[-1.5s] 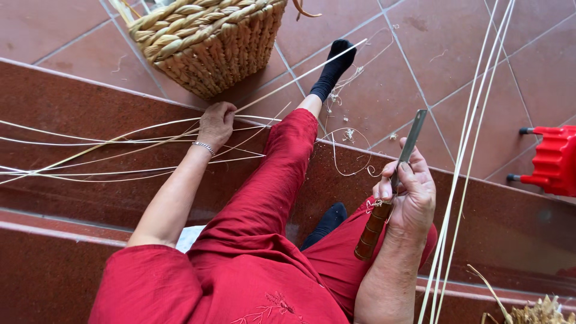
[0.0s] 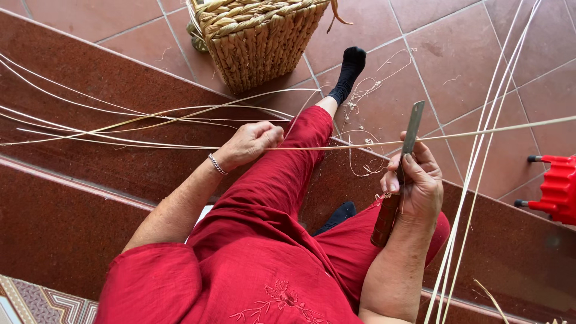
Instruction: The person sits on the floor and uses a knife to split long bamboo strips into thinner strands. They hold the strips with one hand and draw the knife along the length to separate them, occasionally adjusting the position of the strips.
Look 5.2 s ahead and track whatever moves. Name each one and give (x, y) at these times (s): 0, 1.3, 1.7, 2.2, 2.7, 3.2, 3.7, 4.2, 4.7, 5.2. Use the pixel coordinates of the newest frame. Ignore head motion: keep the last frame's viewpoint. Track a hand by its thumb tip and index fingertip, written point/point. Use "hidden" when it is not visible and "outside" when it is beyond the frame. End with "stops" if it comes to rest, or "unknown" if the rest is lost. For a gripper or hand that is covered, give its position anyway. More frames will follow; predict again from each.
knife with wooden handle: (400, 173) (417, 175) (443, 175) (341, 176) (367, 172) (373, 172) (379, 171) (391, 168) (337, 172) (366, 164)
long bamboo strip: (279, 148) (317, 144) (300, 143) (324, 149) (309, 156) (286, 159) (280, 157) (284, 151) (324, 151) (306, 153)
left hand: (278, 133)/(280, 139) (322, 112)/(322, 95) (271, 142)/(274, 141) (325, 153)/(327, 150) (296, 160)/(299, 157) (261, 165)/(264, 163) (222, 160)/(227, 159) (199, 150)/(204, 152) (320, 157)/(320, 154) (297, 155)/(298, 157)
right hand: (410, 156)/(407, 134) (429, 161)/(429, 141) (465, 160)/(470, 142) (342, 160)/(341, 147) (371, 155)/(370, 148) (379, 156)/(380, 150) (387, 155)/(388, 148) (401, 153)/(402, 147) (339, 157)/(339, 149) (372, 151)/(372, 147)

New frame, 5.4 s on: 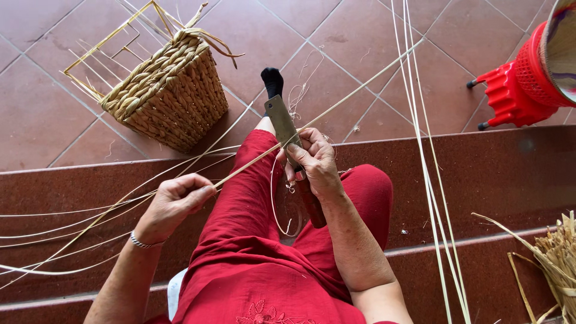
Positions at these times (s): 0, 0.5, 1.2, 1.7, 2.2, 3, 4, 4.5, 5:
knife with wooden handle: (294, 158) (317, 150) (267, 181) (279, 172) (293, 163) (294, 161) (291, 165) (339, 141) (300, 177)
long bamboo strip: (218, 184) (174, 194) (232, 171) (231, 174) (216, 184) (200, 192) (217, 188) (199, 180) (208, 171)
left hand: (210, 190)/(214, 192) (158, 204)/(164, 204) (230, 181)/(232, 172) (230, 178)/(235, 176) (210, 189)/(216, 189) (194, 197)/(202, 188) (214, 192)/(219, 190) (194, 188)/(196, 184) (209, 175)/(208, 173)
right hand: (292, 143)/(293, 138) (315, 132)/(311, 123) (261, 168)/(259, 153) (272, 159)/(270, 147) (290, 149)/(291, 141) (291, 146)/(293, 138) (287, 150)/(287, 146) (345, 119)/(343, 106) (296, 152)/(290, 119)

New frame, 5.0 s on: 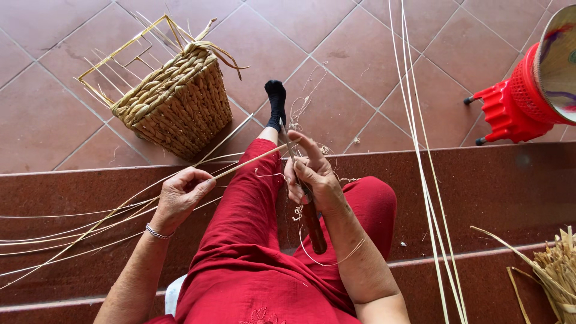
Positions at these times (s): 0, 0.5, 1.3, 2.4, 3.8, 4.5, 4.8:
knife with wooden handle: (302, 184) (322, 169) (312, 112) (270, 145) (286, 197) (287, 209) (287, 209)
long bamboo strip: (212, 178) (183, 205) (206, 201) (196, 221) (197, 211) (191, 220) (191, 221)
left hand: (212, 182)/(212, 180) (247, 161)/(249, 162) (303, 166)/(303, 154) (274, 189)/(269, 179) (268, 190)/(271, 183) (268, 196)/(268, 195) (268, 196)/(268, 196)
right hand: (299, 161)/(293, 130) (317, 150)/(333, 122) (311, 111)/(315, 84) (304, 158)/(305, 138) (296, 190)/(275, 180) (301, 197)/(273, 189) (301, 196)/(272, 190)

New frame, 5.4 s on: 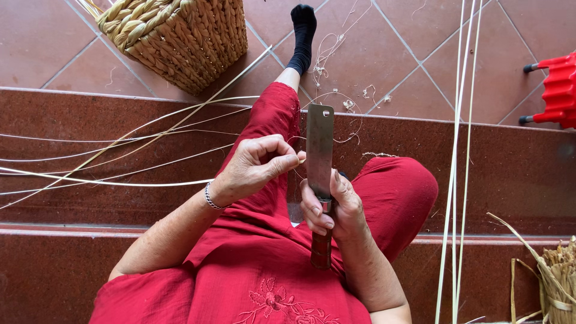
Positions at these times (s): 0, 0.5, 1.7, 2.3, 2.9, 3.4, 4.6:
knife with wooden handle: (320, 184) (320, 183) (315, 182) (315, 182) (310, 180) (308, 176) (312, 172)
right hand: (341, 171)/(304, 160) (340, 169)/(303, 157) (334, 173)/(303, 159) (333, 164)/(301, 157) (330, 164)/(303, 159) (327, 160)/(301, 158) (333, 156)/(303, 158)

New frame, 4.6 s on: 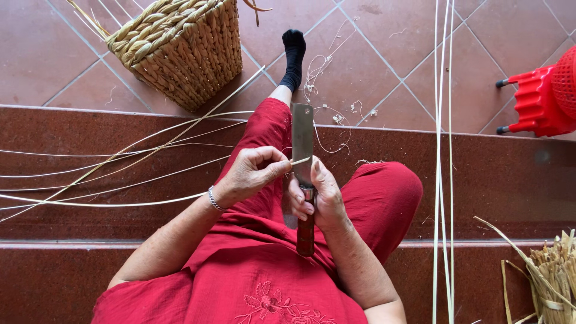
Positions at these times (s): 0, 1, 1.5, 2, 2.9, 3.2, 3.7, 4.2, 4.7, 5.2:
knife with wooden handle: (304, 178) (310, 184) hidden hidden (410, 138) (411, 114) (365, 183) (318, 187) (339, 142) (346, 129)
long bamboo strip: (196, 196) (209, 188) (165, 196) (153, 188) (194, 193) (179, 188) (180, 187) (186, 191) (225, 171) (222, 168)
left hand: (285, 166)/(287, 168) (292, 174)/(290, 173) (250, 308)/(257, 314) (253, 323)/(262, 312) (280, 211)/(281, 206) (269, 182)/(270, 181) (271, 168)/(271, 168) (285, 173)/(274, 175) (275, 150)/(254, 160) (266, 148)/(264, 150)

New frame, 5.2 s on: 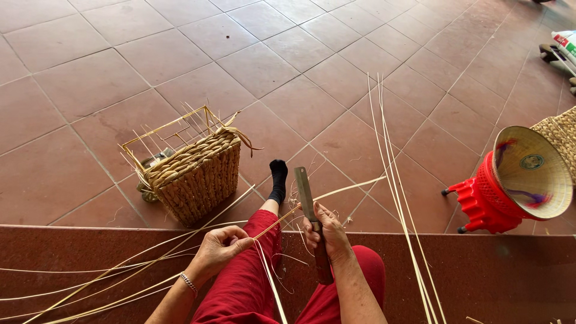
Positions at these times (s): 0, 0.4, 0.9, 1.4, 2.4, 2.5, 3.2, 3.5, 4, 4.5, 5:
knife with wooden handle: (312, 223) (315, 216) (322, 207) (289, 238) outside (300, 305) (331, 216) (315, 235) (266, 260) (281, 238) (286, 222)
long bamboo strip: (212, 262) (206, 258) (202, 250) (214, 250) outside (228, 318) (238, 258) (242, 249) (248, 253) (232, 245) (223, 239)
left hand: (250, 242)/(247, 244) (247, 240)/(239, 246) (238, 228)/(238, 230) (271, 227)/(263, 230) outside/(198, 318) (220, 322)/(208, 311) (233, 261)/(218, 262) (238, 254)/(224, 254) (243, 254)/(226, 258) (232, 246)/(216, 252) (226, 239)/(214, 244)
right hand: (318, 204)/(302, 206) (318, 198)/(306, 199) (330, 191)/(312, 189) (298, 220)/(276, 222) outside (329, 305)/(292, 313) (347, 206)/(320, 204) (327, 227)/(292, 217) (278, 247)/(257, 250) (291, 223)/(274, 229) (289, 205)/(275, 210)

